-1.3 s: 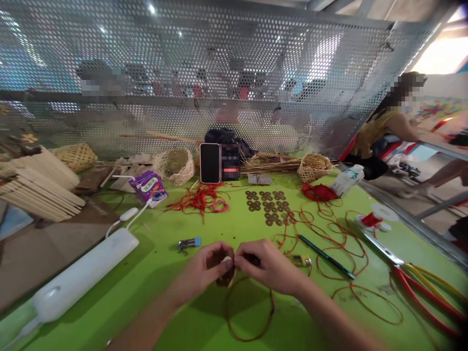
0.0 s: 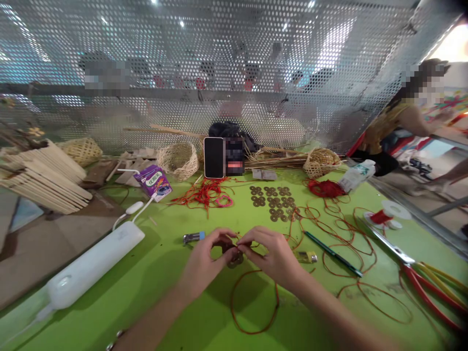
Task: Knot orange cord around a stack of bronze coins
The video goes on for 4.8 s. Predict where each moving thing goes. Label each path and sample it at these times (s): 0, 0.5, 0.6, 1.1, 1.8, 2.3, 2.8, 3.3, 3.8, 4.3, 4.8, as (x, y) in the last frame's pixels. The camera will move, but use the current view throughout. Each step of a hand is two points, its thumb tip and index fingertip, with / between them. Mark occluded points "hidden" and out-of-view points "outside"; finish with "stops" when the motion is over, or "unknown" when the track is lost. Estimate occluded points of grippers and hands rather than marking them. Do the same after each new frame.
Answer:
right hand: (241, 246)/(235, 248) (242, 246)/(232, 244) (245, 244)/(234, 244) (245, 244)/(235, 240) (244, 242)/(239, 243) (244, 239)/(239, 238) (243, 248)/(232, 243) (243, 241)/(238, 245) (240, 251)/(236, 252) stops

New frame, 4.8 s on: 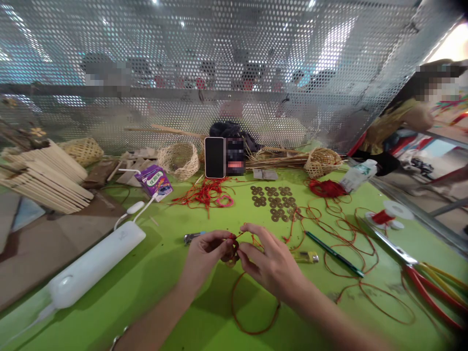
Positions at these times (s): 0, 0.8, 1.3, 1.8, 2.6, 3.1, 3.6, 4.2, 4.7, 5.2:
stack of bronze coins: (230, 254) (233, 257) (235, 259) (234, 259) (233, 261) (234, 263) (236, 268) (236, 269) (234, 265) (232, 263)
orange cord: (238, 236) (240, 243) (242, 245) (240, 246) (240, 248) (240, 251) (243, 256) (243, 255) (242, 251) (262, 244)
left hand: (237, 242)/(233, 240) (237, 252)/(240, 249) (237, 251)/(241, 249) (238, 251)/(239, 250) (238, 251)/(238, 252) (239, 253)/(240, 254) (241, 258)/(242, 261) (240, 257)/(242, 259) (239, 255)/(241, 257) (244, 267)/(247, 268)
right hand: (244, 251)/(240, 253) (244, 250)/(238, 255) (246, 246)/(243, 254) (245, 248)/(240, 250) (247, 246)/(238, 248) (246, 251)/(240, 254) (251, 256)/(242, 257) (250, 252)/(244, 254) (247, 249)/(247, 252) (285, 207)/(285, 213)

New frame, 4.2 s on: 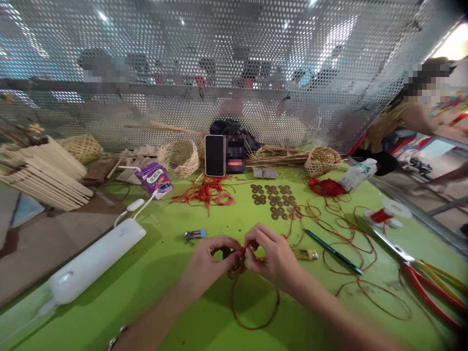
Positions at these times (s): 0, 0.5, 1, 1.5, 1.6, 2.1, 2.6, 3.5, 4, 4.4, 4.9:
stack of bronze coins: (236, 265) (234, 262) (233, 260) (235, 255) (227, 246) (225, 243) (225, 246) (226, 246) (224, 246) (222, 245) (226, 247)
orange cord: (244, 252) (242, 248) (262, 241) (245, 247) (238, 225) (231, 229) (233, 233) (231, 231) (233, 233) (235, 229) (234, 233)
left hand: (240, 254)/(243, 256) (239, 252)/(241, 254) (244, 264)/(247, 265) (242, 250)/(239, 248) (236, 240)/(232, 238) (234, 235)/(229, 233) (234, 236)/(231, 233) (232, 236)/(230, 233) (234, 239)/(230, 234) (232, 233)/(227, 232) (233, 237)/(231, 237)
right hand: (250, 249)/(245, 251) (247, 246)/(247, 249) (286, 204)/(285, 210) (274, 204)/(276, 195) (265, 210)/(281, 193) (243, 242)/(238, 243) (247, 244)/(244, 250) (233, 241)/(237, 245) (234, 246)/(237, 255) (234, 247)/(239, 257) (239, 243)/(236, 236)

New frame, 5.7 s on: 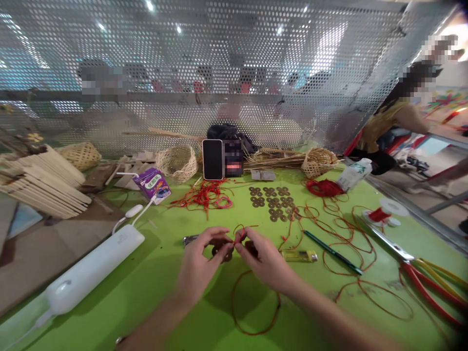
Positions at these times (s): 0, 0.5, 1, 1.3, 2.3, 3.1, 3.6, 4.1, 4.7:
stack of bronze coins: (224, 253) (240, 259) (235, 260) (236, 259) (227, 251) (222, 255) (224, 259) stops
orange cord: (237, 235) (244, 236) (244, 242) (242, 243) (234, 238) (237, 246) (237, 248) stops
left hand: (230, 245)/(229, 233) (234, 265)/(241, 255) (241, 257)/(243, 257) (243, 255)/(244, 257) (232, 242)/(235, 243) (233, 250)/(236, 254) (234, 255)/(238, 260) (237, 257)/(239, 263) (238, 257)/(240, 264)
right hand: (238, 246)/(237, 248) (236, 246)/(240, 256) (242, 248)/(244, 258) (241, 250)/(241, 258) (241, 251)/(241, 260) (242, 245)/(237, 246) (241, 253)/(233, 247) (240, 251)/(237, 253) (240, 256)/(233, 251)

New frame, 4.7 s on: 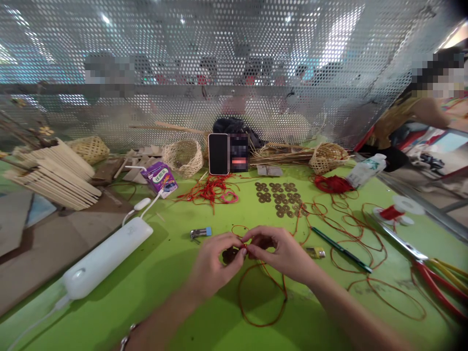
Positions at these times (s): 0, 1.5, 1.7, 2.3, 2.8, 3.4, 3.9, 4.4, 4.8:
stack of bronze coins: (231, 254) (236, 262) stops
orange cord: (244, 245) (248, 258) (247, 254) (246, 250) (245, 252) (247, 260) (249, 255) (247, 260) (246, 256)
left hand: (245, 251)/(247, 258) (248, 260)/(253, 266) (246, 257)/(252, 262) (245, 253)/(247, 261) (245, 254)/(248, 262) (251, 263)/(253, 272) (247, 257)/(250, 265) (248, 261)/(249, 267) (248, 257)/(250, 261)
right hand: (247, 250)/(240, 245) (254, 256)/(251, 258) (252, 252)/(249, 251) (249, 253)/(242, 248) (248, 255)/(245, 256) (251, 269)/(254, 264) (250, 259)/(250, 254) (248, 264)/(249, 259) (247, 262)/(250, 259)

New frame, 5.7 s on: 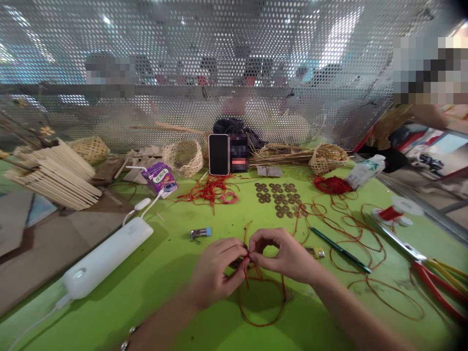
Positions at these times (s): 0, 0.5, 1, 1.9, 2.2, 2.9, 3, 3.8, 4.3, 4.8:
stack of bronze coins: (237, 262) (239, 264) (239, 263) (237, 260) (237, 260) (239, 260) (239, 260) (242, 267) (231, 246) (229, 247)
orange cord: (248, 257) (250, 260) (248, 259) (249, 254) (251, 254) (252, 252) (252, 254) (264, 239) (248, 239) (243, 239)
left hand: (246, 262)/(249, 264) (245, 263)/(250, 267) (245, 258)/(250, 263) (242, 256)/(250, 258) (245, 255)/(250, 258) (247, 255)/(248, 267) (247, 254)/(246, 267) (254, 264)/(253, 276) (238, 235)/(237, 245) (235, 234)/(235, 242)
right hand: (249, 259)/(250, 258) (251, 272)/(254, 263) (249, 273)/(249, 259) (254, 254)/(247, 250) (258, 255)/(254, 255) (258, 242)/(261, 247) (258, 248)/(260, 251) (292, 197)/(293, 204) (264, 219)/(270, 199) (247, 255)/(246, 265)

